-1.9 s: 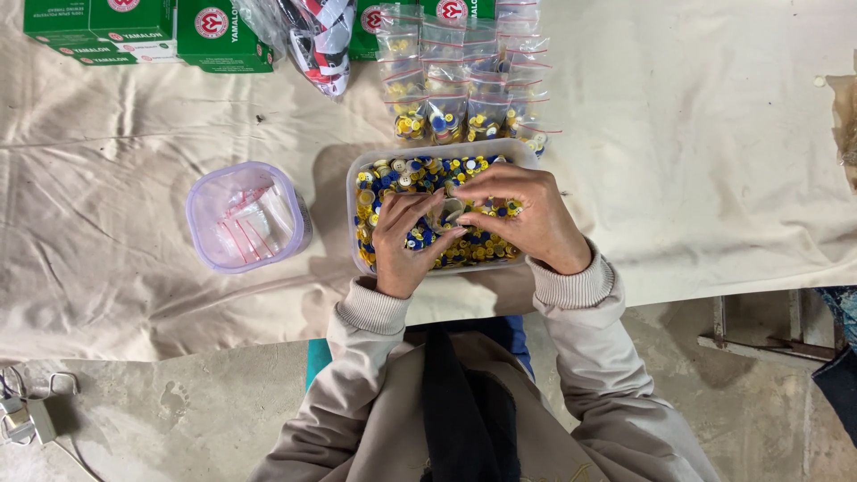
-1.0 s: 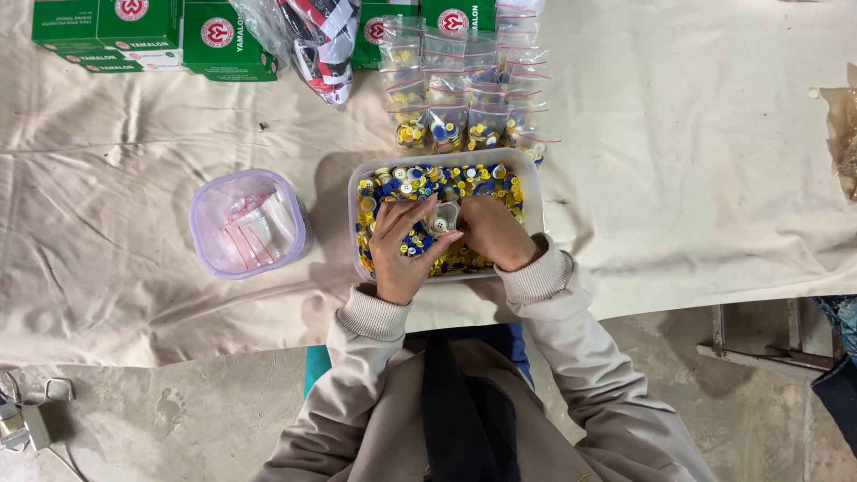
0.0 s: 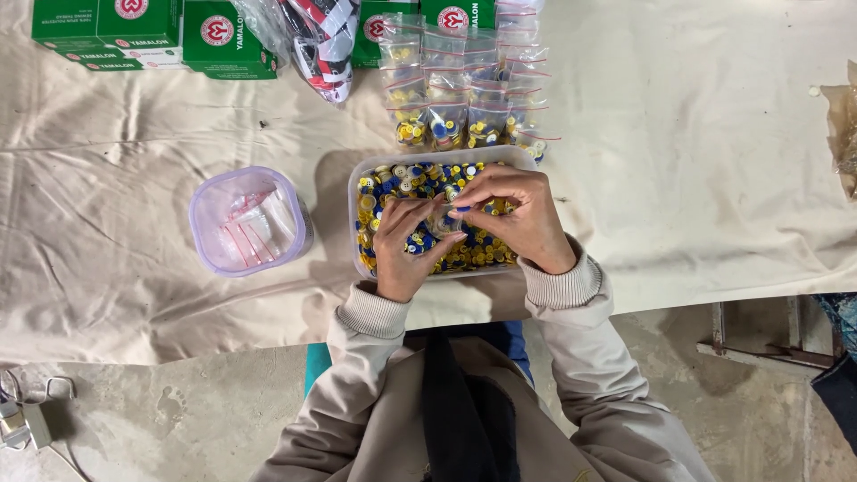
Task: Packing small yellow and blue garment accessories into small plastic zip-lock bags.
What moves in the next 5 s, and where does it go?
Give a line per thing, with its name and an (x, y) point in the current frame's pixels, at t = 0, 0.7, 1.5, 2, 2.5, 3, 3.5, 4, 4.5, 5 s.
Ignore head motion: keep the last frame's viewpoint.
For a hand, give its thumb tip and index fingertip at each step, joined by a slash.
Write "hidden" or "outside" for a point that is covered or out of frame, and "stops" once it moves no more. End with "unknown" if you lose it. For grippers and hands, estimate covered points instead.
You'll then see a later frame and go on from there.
pinch of yellow and blue buttons: hidden hidden hidden (480, 208) (468, 213) (450, 209) (452, 208) (458, 208) hidden hidden
left hand: (459, 229)/(440, 199) (459, 229)/(441, 198) (458, 229)/(439, 196) (459, 229)/(440, 195) (460, 229)/(439, 196) (460, 229)/(441, 200) (459, 228)/(442, 198) (458, 228)/(441, 199) (459, 229)/(440, 198) (458, 230)/(427, 178)
right hand: (449, 211)/(453, 201) (452, 207)/(452, 193) (464, 234)/(469, 228) (483, 216)/(481, 203) (471, 220)/(464, 210) (452, 216)/(448, 206) (456, 212)/(451, 203) (456, 213)/(456, 207) (459, 214)/(456, 200) (457, 217)/(456, 216)

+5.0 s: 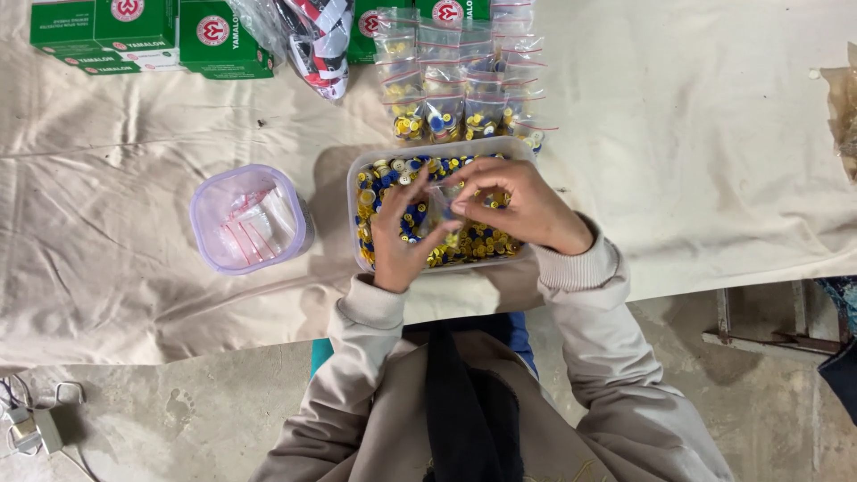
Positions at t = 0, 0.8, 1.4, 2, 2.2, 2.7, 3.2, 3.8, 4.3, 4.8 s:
small clear zip-lock bag: (449, 209) (462, 168) (466, 152) (446, 170) (422, 100) (407, 128) stops
small clear zip-lock bag: hidden hidden hidden hidden hidden hidden hidden (252, 251) (428, 221) (455, 266)
empty clear zip-lock bag: hidden hidden hidden hidden hidden hidden hidden hidden (378, 235) (262, 224)
left hand: (456, 221)/(423, 169) (472, 161)/(478, 160) (480, 166)/(493, 143) (460, 202)/(465, 196) (429, 246)/(431, 209) (316, 259)/(319, 235) (277, 222)/(263, 217) (280, 227)/(277, 233) (391, 268)/(386, 270) (310, 245)/(301, 234)
right hand: (454, 207)/(453, 206) (478, 159)/(469, 149) (478, 128)/(470, 128) (453, 155)/(442, 138) (435, 97)/(423, 48) (406, 123)/(407, 116) (422, 125)/(417, 112) (438, 194)/(430, 182) (425, 208)/(426, 199) (434, 254)/(435, 250)

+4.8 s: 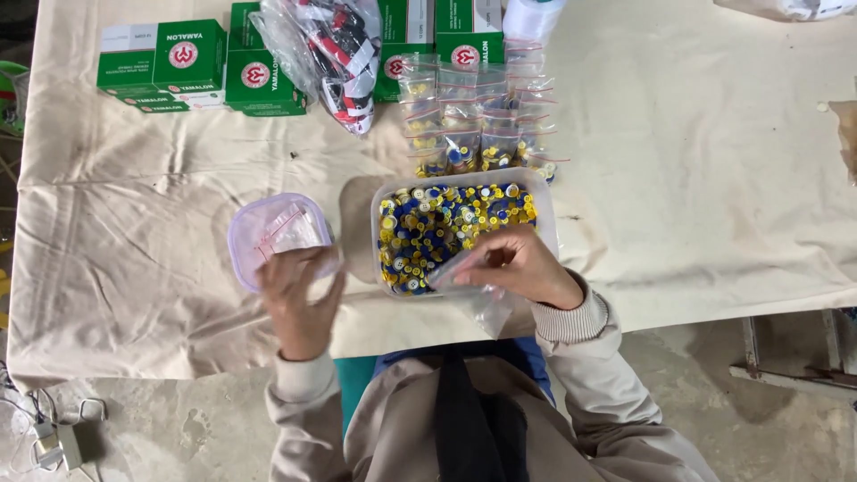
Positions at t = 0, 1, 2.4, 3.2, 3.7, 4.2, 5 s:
small clear zip-lock bag: (475, 288) (454, 265) (470, 277) (469, 259) (439, 238) (428, 238) (441, 244)
left hand: (338, 266)/(331, 256) (476, 298)/(469, 301) (449, 277)/(465, 267) (478, 267)/(473, 245) (446, 243)/(435, 222) (445, 244)/(413, 214) (458, 250)/(432, 222)
right hand: (455, 275)/(457, 272) (473, 289)/(466, 294) (482, 272)/(471, 279) (465, 264)/(477, 258) (474, 242)/(471, 231) (439, 280)/(448, 275) (449, 239)/(445, 221)

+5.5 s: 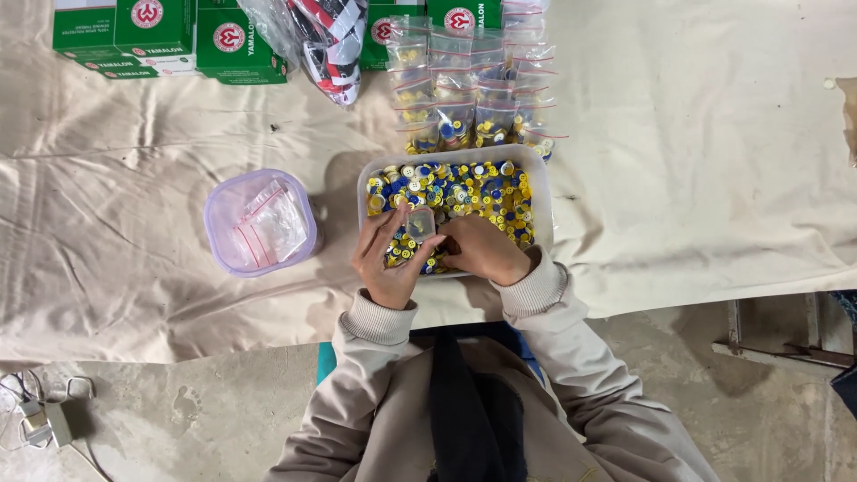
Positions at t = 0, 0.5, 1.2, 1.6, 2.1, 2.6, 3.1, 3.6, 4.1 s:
right hand: (442, 257)/(440, 241) (462, 224)/(459, 208) (435, 223)/(429, 209) (437, 230)/(430, 211) (451, 194)/(450, 187) (431, 261)/(435, 259) (463, 211)/(461, 202) (434, 223)/(428, 209) (432, 223)/(430, 215)

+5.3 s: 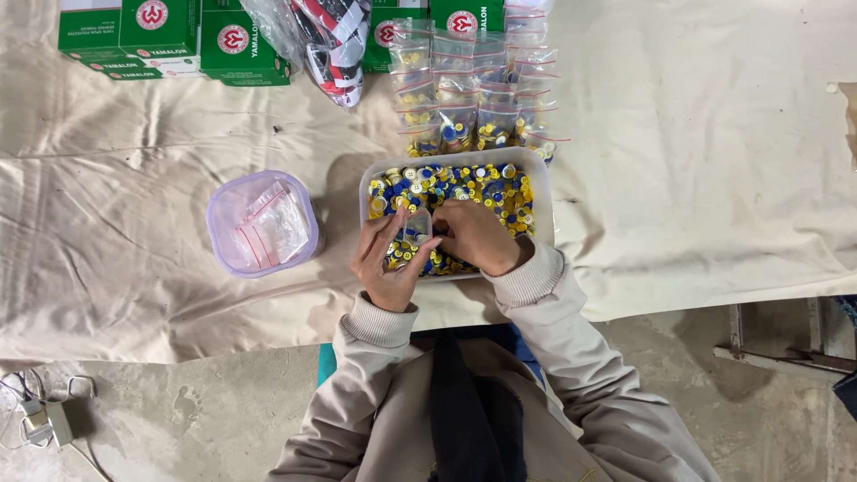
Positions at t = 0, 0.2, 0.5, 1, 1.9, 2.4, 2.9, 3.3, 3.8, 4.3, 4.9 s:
left hand: (436, 234)/(399, 204) (436, 236)/(399, 206) (436, 237)/(401, 205) (442, 238)/(413, 210) stops
right hand: (439, 234)/(436, 229) (433, 237)/(435, 239) (454, 216)/(451, 210) (431, 215)/(427, 206) (435, 214)/(427, 200) (449, 237)/(446, 226) (457, 224)/(452, 218) (451, 216)/(445, 200) (434, 222)/(430, 204) (437, 228)/(425, 214) (431, 221)/(418, 206)

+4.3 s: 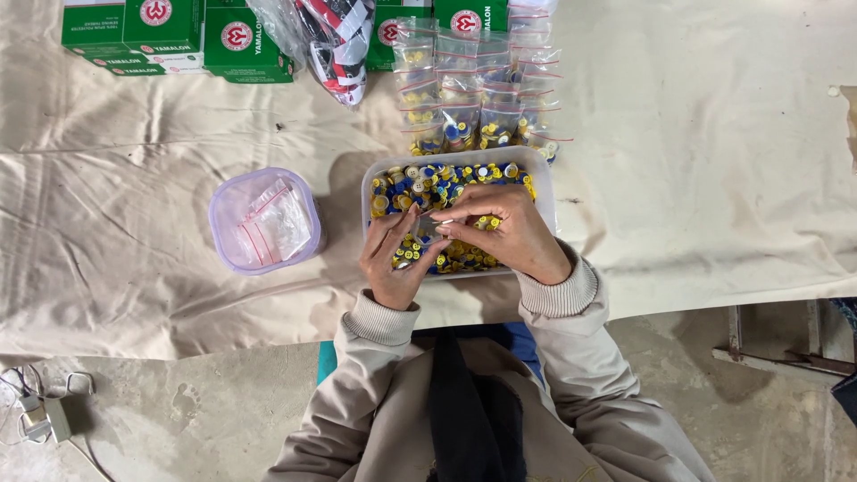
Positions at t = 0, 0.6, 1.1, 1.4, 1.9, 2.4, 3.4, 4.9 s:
small clear zip-lock bag: (428, 230) (429, 230) (427, 231) (427, 231) (429, 229) (426, 228) (438, 183) (412, 196)
left hand: (443, 234)/(415, 207) (443, 235)/(415, 206) (442, 235)/(414, 207) (445, 235)/(415, 209) (444, 237)/(415, 207) (442, 237)/(412, 205) (455, 190)/(437, 153) (429, 210)/(403, 173)
right hand: (441, 226)/(429, 212) (434, 218)/(422, 203) (428, 225)/(419, 213) (430, 216)/(426, 190) (439, 215)/(432, 198) (444, 206)/(443, 196) (441, 163)/(444, 156) (443, 200)/(449, 193)

